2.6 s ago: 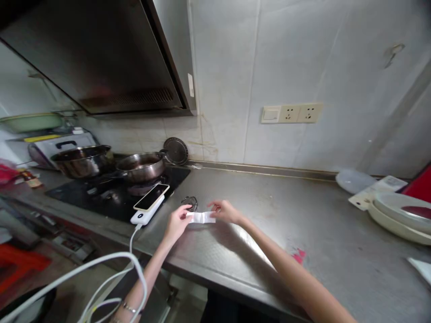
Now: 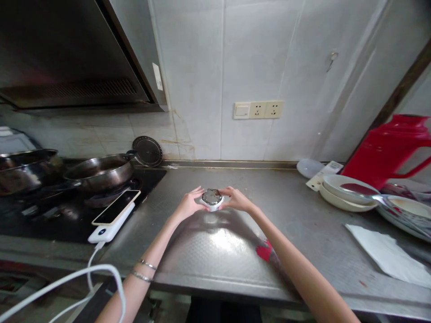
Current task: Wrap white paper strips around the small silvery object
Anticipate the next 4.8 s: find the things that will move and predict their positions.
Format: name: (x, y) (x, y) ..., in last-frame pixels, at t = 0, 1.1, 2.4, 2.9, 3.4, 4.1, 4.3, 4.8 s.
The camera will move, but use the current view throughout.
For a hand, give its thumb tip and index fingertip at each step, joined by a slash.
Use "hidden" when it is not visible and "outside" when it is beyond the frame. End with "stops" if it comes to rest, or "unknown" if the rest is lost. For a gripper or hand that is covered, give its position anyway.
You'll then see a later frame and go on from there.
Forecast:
small silvery glass dish: (212, 197) (237, 206) (236, 205) (238, 210) (238, 210) (236, 207) stops
white paper strip: (213, 207) (238, 215) (239, 211) (241, 200) (240, 200) (238, 206) stops
left hand: (209, 211)/(208, 192) (234, 217)/(235, 201) (233, 214)/(228, 193) (238, 204)/(239, 201) (235, 201)/(236, 201) (242, 218)/(232, 194) (242, 219)/(235, 199) (241, 219)/(238, 202)
right hand: (217, 209)/(213, 193) (242, 217)/(239, 203) (246, 206)/(249, 207) (246, 200)/(247, 202) (242, 200)/(240, 198) (245, 211)/(238, 213) (247, 212)/(238, 213) (242, 214)/(240, 215)

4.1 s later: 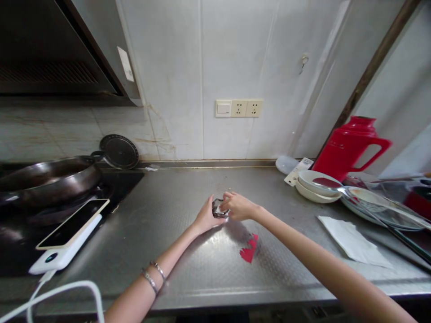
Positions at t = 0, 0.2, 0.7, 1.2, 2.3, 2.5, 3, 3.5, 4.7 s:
left hand: (226, 221)/(215, 195) (226, 222)/(218, 201) stops

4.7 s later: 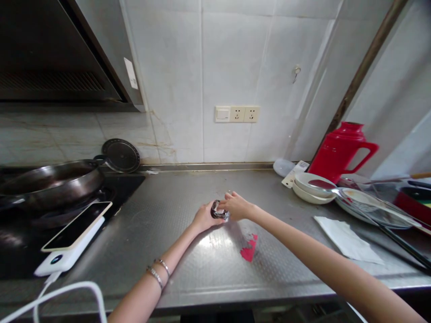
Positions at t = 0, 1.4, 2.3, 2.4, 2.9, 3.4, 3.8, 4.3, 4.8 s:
small silvery glass dish: (218, 211) (219, 210) (219, 209) (219, 209) (223, 210) (219, 208) (218, 206) (214, 202) (219, 202)
white paper strip: (220, 211) (219, 208) (218, 209) (218, 209) (223, 211) (220, 211) (220, 208) (213, 204) (217, 206)
left hand: (224, 223)/(220, 204) (224, 222)/(220, 205) (221, 220)/(220, 198) (221, 221)/(220, 198) (227, 226)/(222, 200) (217, 187)/(229, 201) (220, 193)/(225, 196) (208, 192)/(217, 192) (212, 190)/(222, 191)
right hand: (227, 217)/(220, 213) (230, 219)/(217, 216) (233, 221)/(224, 218) (232, 221)/(223, 219) (233, 217)/(233, 220) (230, 212)/(230, 212) (229, 210)/(228, 210) (218, 219)/(211, 213) (226, 213)/(221, 213)

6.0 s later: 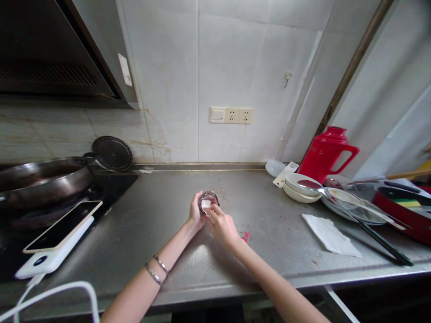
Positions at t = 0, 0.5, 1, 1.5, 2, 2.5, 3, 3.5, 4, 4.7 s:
small silvery glass dish: (208, 202) (212, 209) (212, 210) (210, 202) (207, 200) (209, 207) (209, 206) (204, 203) stops
white paper strip: (206, 204) (212, 213) (213, 213) (210, 206) (203, 204) (209, 212) (211, 210) (200, 208) (204, 208) (201, 206)
left hand: (202, 191)/(212, 193) (209, 192)/(217, 198) (214, 197)/(218, 202) (205, 191)/(214, 193) (201, 190)/(210, 190) (202, 187)/(215, 195) (208, 194)/(213, 198) (200, 192)/(206, 194) (197, 188)/(207, 193) unknown
right hand: (210, 217)/(205, 211) (222, 216)/(223, 217) (221, 212)/(223, 215) (223, 212)/(213, 210) (209, 214)/(202, 208) (217, 216)/(217, 216) (218, 214)/(215, 215) (203, 216)/(199, 217) (213, 213)/(208, 214) (211, 215)/(201, 211)

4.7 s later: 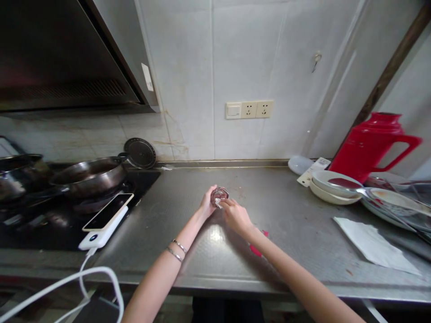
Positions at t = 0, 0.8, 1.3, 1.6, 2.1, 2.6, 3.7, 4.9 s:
white paper strip: (218, 202) (220, 202) (219, 202) (219, 201) (222, 204) (224, 205) (225, 199) (228, 206)
right hand: (228, 211)/(218, 206) (229, 209)/(224, 208) (229, 208)/(221, 205) (221, 212)/(218, 207) (229, 212)/(223, 208) (234, 212)/(226, 208) (235, 202)/(234, 204) (235, 207)/(234, 210)

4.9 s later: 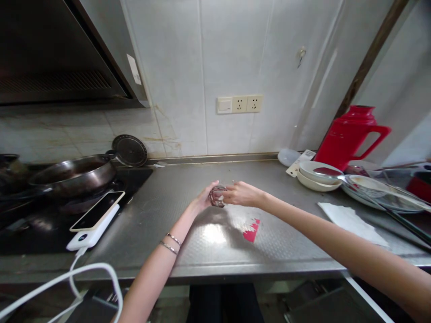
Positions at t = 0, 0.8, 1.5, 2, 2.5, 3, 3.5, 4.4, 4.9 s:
white paper strip: (221, 197) (217, 187) (221, 194) (215, 190) (220, 186) (220, 176) (220, 183) (217, 195) (215, 194)
right hand: (228, 198)/(227, 201) (219, 199)/(215, 195) (231, 197)/(228, 200) (217, 204)/(212, 200) (223, 185)/(222, 190) (229, 183)/(220, 181) (233, 190)/(220, 190) (229, 208)/(215, 198) (225, 204)/(212, 195)

